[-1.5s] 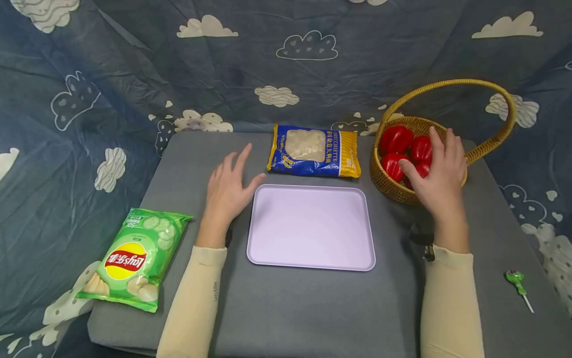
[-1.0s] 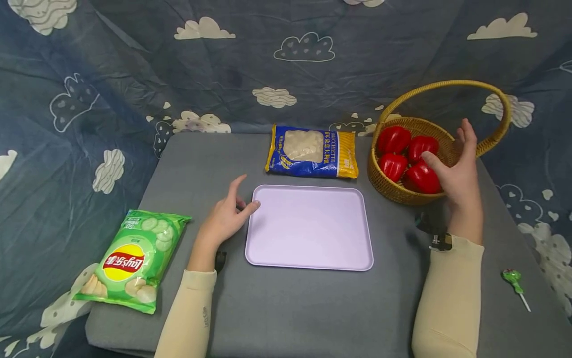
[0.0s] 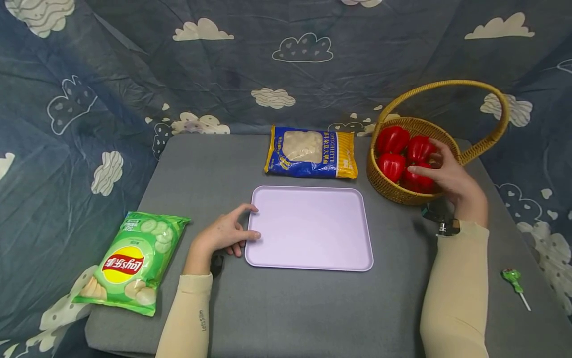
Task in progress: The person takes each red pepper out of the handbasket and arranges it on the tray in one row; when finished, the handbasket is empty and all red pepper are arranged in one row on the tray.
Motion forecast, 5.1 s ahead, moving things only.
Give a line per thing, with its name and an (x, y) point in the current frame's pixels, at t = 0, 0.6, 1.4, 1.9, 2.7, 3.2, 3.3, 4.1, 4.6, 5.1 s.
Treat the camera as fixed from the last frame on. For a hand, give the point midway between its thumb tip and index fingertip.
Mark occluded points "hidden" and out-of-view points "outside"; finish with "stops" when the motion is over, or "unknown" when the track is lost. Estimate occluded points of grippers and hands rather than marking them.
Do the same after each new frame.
red bell pepper: (420, 179) (415, 177) (413, 177) (412, 177) (421, 169) (396, 158) (384, 160) (312, 174) (281, 189) (269, 197)
left hand: (268, 223) (266, 230) (264, 232) (264, 235) unknown
right hand: (427, 151) (419, 162) (418, 169) (417, 168) (429, 159) (403, 150) (392, 151) (318, 166) (286, 182) (273, 188)

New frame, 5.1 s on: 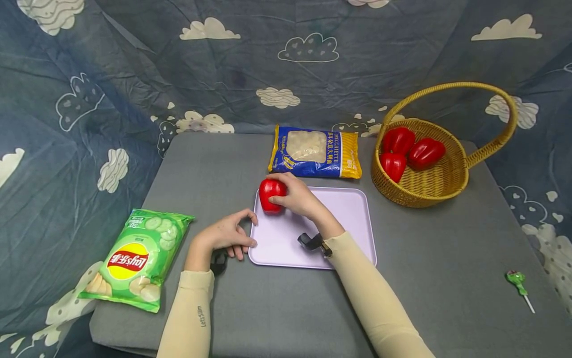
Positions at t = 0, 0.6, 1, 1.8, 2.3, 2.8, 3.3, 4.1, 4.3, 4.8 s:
right hand: (277, 188) (271, 189) (271, 188) (280, 179) (339, 146) (401, 136) (410, 145) (406, 151) (405, 153) (402, 156)

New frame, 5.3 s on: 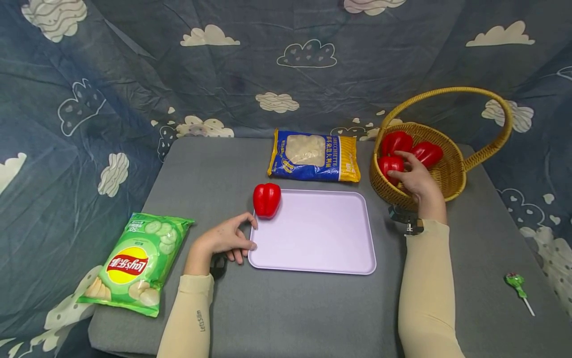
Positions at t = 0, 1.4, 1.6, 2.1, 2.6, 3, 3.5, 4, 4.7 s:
red bell pepper: (391, 169) (392, 166) (396, 164) (402, 157) (377, 159) (342, 168) (310, 186) (299, 197) (295, 200)
right hand: (398, 162) (402, 159) (407, 156) (412, 147) (388, 150) (353, 161) (319, 180) (307, 190) (303, 193)

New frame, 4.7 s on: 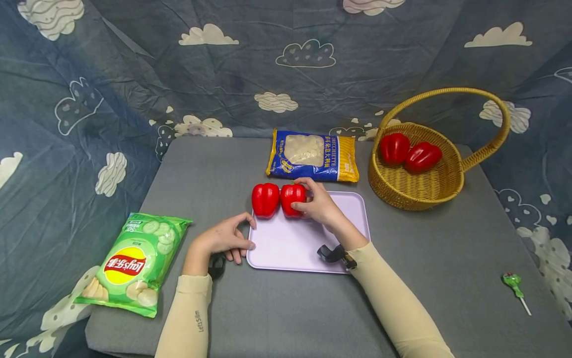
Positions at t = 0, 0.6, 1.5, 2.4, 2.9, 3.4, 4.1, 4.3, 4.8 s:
right hand: (302, 193) (302, 191) (385, 145) (443, 126) (437, 134) (433, 141) (428, 145) stops

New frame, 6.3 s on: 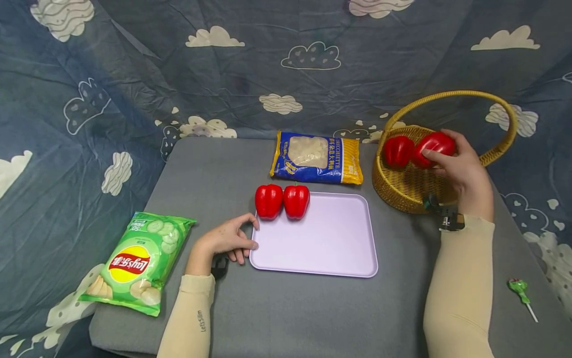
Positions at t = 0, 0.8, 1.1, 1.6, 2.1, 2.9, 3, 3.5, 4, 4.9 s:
red bell pepper: (433, 150) (386, 171) (362, 182) (339, 194) (330, 200) (324, 201) stops
right hand: (439, 139) (393, 164) (368, 175) (342, 188) (333, 193) (327, 195) (326, 196) (327, 195) (330, 191) (406, 147)

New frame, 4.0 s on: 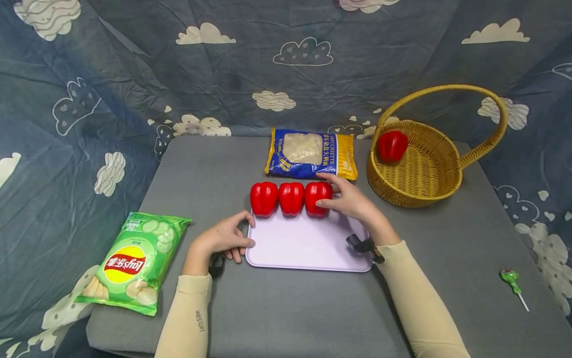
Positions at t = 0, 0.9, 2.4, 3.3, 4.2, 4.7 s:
right hand: (324, 188) (399, 142) (401, 130) (396, 136) (399, 141) (406, 132)

